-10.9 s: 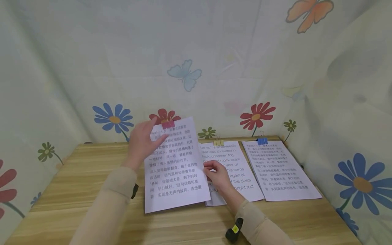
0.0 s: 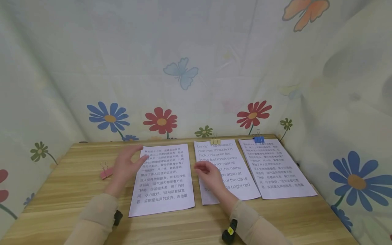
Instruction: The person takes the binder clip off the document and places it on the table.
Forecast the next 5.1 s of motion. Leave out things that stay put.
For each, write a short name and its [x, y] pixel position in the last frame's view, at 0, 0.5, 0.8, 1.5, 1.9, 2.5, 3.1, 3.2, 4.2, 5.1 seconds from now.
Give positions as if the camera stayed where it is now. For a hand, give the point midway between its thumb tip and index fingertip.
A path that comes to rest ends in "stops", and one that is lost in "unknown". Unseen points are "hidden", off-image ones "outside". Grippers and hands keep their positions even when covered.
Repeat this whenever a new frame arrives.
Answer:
left hand: [143, 150] [156, 151] [160, 152] [168, 159] [174, 163] [180, 169] [185, 172] [185, 172] [190, 169] [194, 164]
right hand: [192, 166] [202, 163] [211, 161] [234, 156] [240, 158] [242, 162] stops

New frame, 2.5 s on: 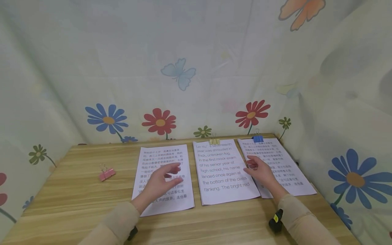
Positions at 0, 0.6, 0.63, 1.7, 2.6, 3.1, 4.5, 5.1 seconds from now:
yellow binder clip: [214, 142] [214, 142] [214, 142] [214, 142] [213, 141] [212, 137] [209, 112] [202, 110]
English text document: [222, 170] [222, 170] [222, 170] [220, 170] [221, 169] [222, 168] [219, 153] [215, 152]
left hand: [179, 170] [184, 172] [184, 172] [190, 169] [193, 165] [196, 159] [194, 119] [192, 107]
right hand: [241, 162] [241, 163] [241, 163] [239, 165] [240, 163] [241, 162] [243, 151] [239, 150]

